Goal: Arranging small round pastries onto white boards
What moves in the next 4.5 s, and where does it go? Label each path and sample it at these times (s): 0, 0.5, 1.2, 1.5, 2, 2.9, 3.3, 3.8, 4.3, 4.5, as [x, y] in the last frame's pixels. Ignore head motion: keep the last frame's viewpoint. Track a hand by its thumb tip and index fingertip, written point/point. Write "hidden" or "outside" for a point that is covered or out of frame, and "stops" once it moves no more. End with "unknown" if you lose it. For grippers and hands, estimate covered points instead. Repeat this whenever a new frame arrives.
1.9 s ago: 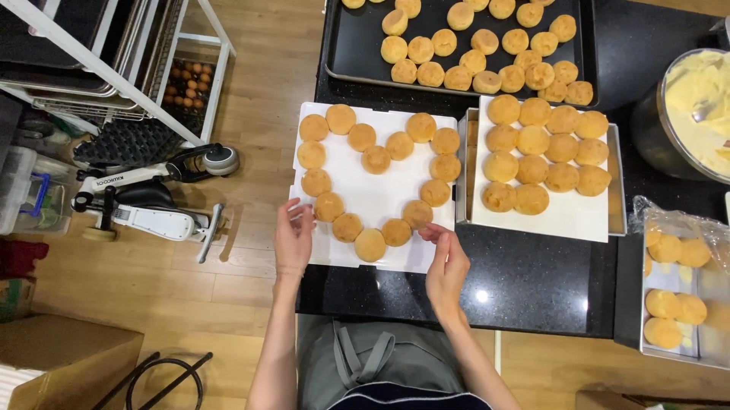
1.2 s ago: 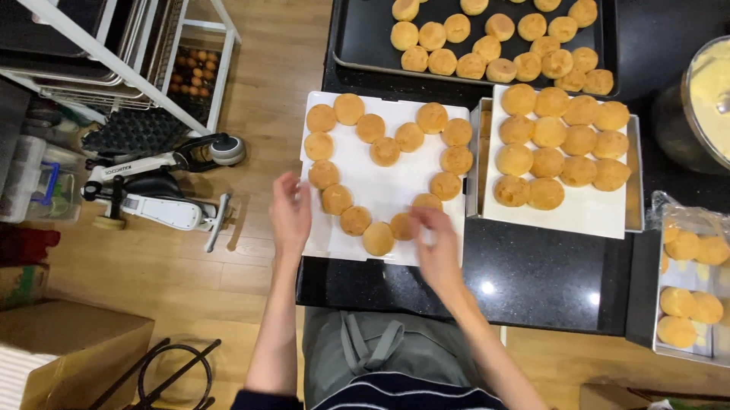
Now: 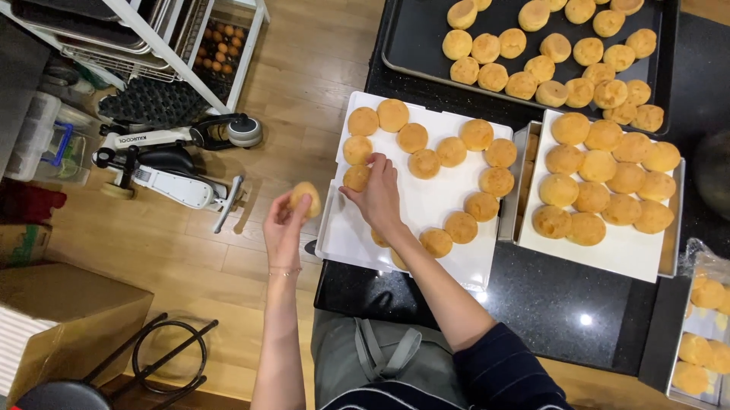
small round golden pastry: [305, 199] [360, 210] stops
small round golden pastry: [357, 178] [357, 180] [353, 176] [351, 178] [306, 153] [352, 150] stops
small round pale golden pastry: [357, 149] [357, 149] [353, 149] [350, 149] [356, 156] [350, 181] [358, 177] stops
left hand: [312, 195]/[298, 189] [376, 214]/[350, 200] [369, 187]/[344, 170] [366, 193]/[343, 174] [325, 158]/[299, 147] [334, 168]/[336, 174] [325, 180]/[329, 177] [316, 190]/[318, 182] [700, 331]/[692, 316] outside
right hand: [343, 191]/[368, 161] [397, 179]/[402, 179] [340, 149]/[370, 148] [328, 158]/[367, 140] [346, 170]/[368, 145] [348, 195]/[354, 163] [370, 187]/[376, 160] [493, 250]/[467, 240] outside outside

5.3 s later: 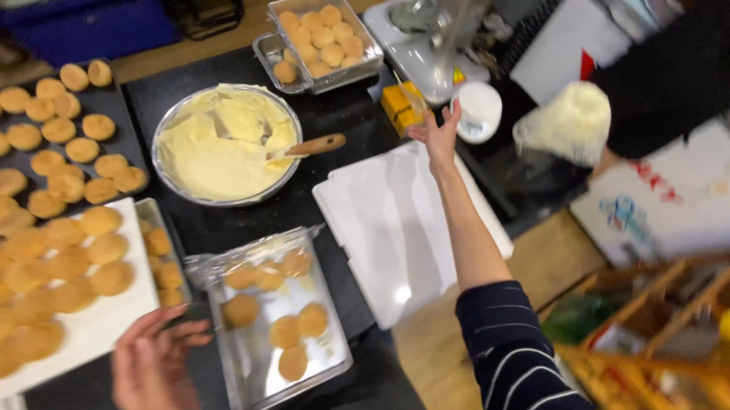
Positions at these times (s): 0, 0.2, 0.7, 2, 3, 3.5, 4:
beige paper tissue: [415, 102] [400, 95] [278, 239] outside hidden hidden hidden
deep rectangular metal pan of pastries: [324, 41] [324, 41] [324, 41] hidden [320, 45] outside outside
clear plastic wrap sheet: [324, 39] [324, 39] [324, 39] hidden [317, 47] outside outside
left hand: [145, 342]/[157, 317] [198, 345]/[207, 326] [294, 296]/[290, 259] outside unknown
right hand: [428, 110]/[458, 100] [410, 94]/[428, 86] [324, 269]/[321, 265] outside [341, 71]/[347, 97] [374, 14]/[371, 29] outside

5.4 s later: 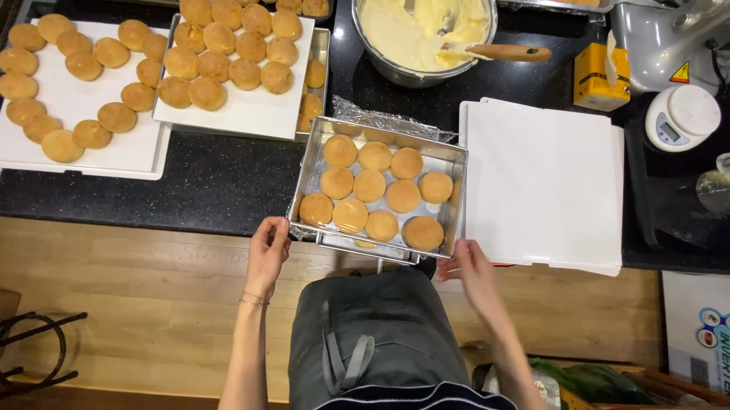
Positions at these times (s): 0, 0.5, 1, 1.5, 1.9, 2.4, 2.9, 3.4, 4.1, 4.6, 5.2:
beige paper tissue: hidden hidden hidden [457, 275] outside hidden hidden hidden hidden hidden hidden
clear plastic wrap sheet: [378, 189] [377, 188] [403, 147] stops
square white board: [541, 186] [541, 186] [541, 186] [541, 186] [541, 186] [541, 186] [541, 186] [541, 186] [541, 186] [533, 189] [647, 212]
left hand: [284, 221]/[291, 223] [301, 137]/[308, 154] [348, 59]/[344, 78] [459, 259]/[441, 250] [523, 409]/[522, 391] [376, 325]/[380, 316] [215, 256]/[229, 249] [126, 187]/[142, 186] [304, 195]/[300, 213] [470, 244]/[466, 246] [525, 278]/[513, 257]
right hand: [464, 241]/[451, 252] [427, 262]/[463, 218] [461, 207]/[458, 213] [464, 261]/[454, 247] outside [535, 338]/[538, 328] [356, 210]/[371, 189] [356, 222]/[376, 199] [495, 225]/[495, 224] [615, 252]/[611, 252] outside

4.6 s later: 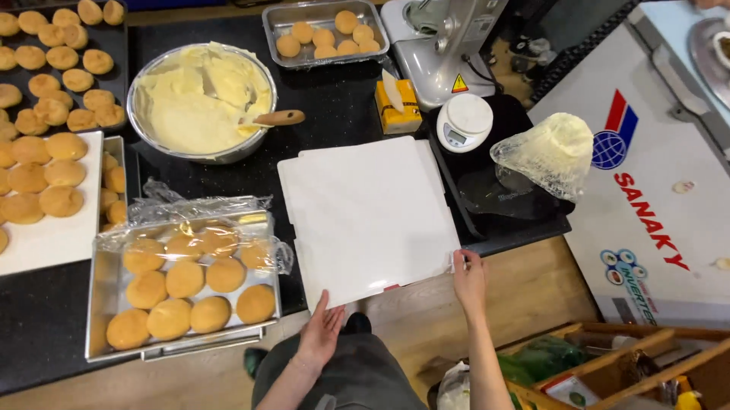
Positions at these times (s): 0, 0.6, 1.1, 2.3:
square white board: [367, 222] [433, 225] [436, 213] [394, 223]
left hand: [327, 294]/[332, 294] [355, 321]/[350, 299] [365, 337]/[360, 313] [299, 222]/[298, 226]
right hand: [459, 253]/[462, 252] [526, 272]/[531, 258] [548, 277]/[544, 259] [476, 200]/[495, 175]

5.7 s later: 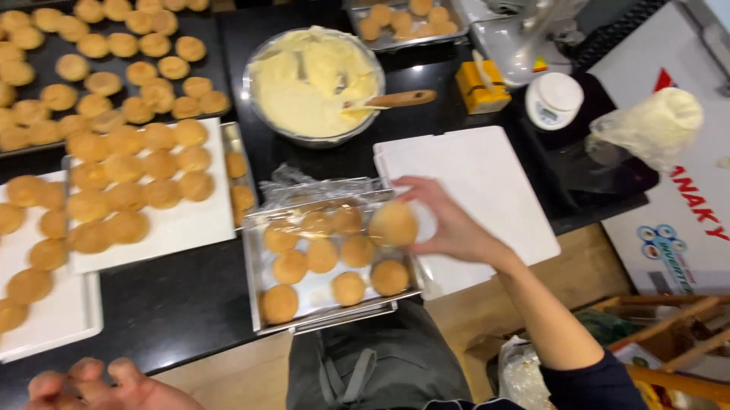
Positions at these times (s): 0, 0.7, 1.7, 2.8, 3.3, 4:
smooth round golden pastry: [394, 224] [465, 147] [466, 144] [455, 147] stops
left hand: outside/[47, 390] [458, 299]/[424, 233] [473, 174]/[450, 154] [468, 162]/[432, 132] [423, 289]/[425, 300] [336, 256]/[326, 239]
right hand: [400, 252]/[397, 206] [456, 168]/[460, 144] [463, 155]/[468, 131] [476, 155]/[473, 132] [528, 134]/[525, 124] [406, 233]/[395, 210]

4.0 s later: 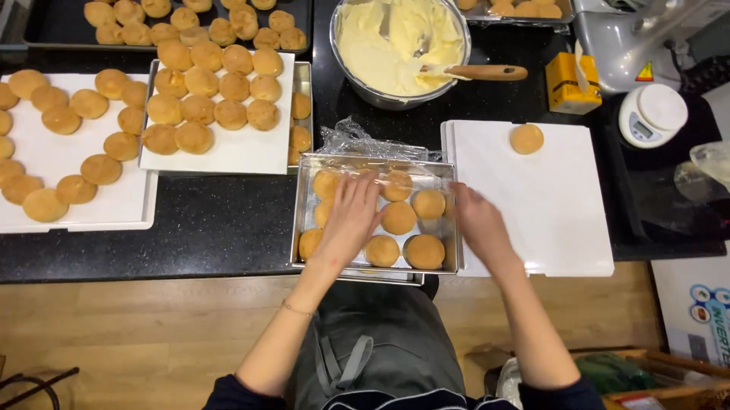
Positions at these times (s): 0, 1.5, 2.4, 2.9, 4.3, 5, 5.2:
clear plastic wrap sheet: [382, 177] [387, 154] stops
smooth round golden pastry: [396, 184] [396, 184] [436, 185] [587, 190] [516, 154] stops
left hand: [384, 214]/[380, 194] [270, 219]/[264, 207] [351, 216]/[339, 192] [377, 223]/[354, 193] [518, 173]/[501, 137] stops
right hand: [458, 212]/[453, 186] [399, 205]/[414, 183] [416, 194]/[438, 171] [571, 194]/[604, 182] [527, 155]/[539, 114] stops

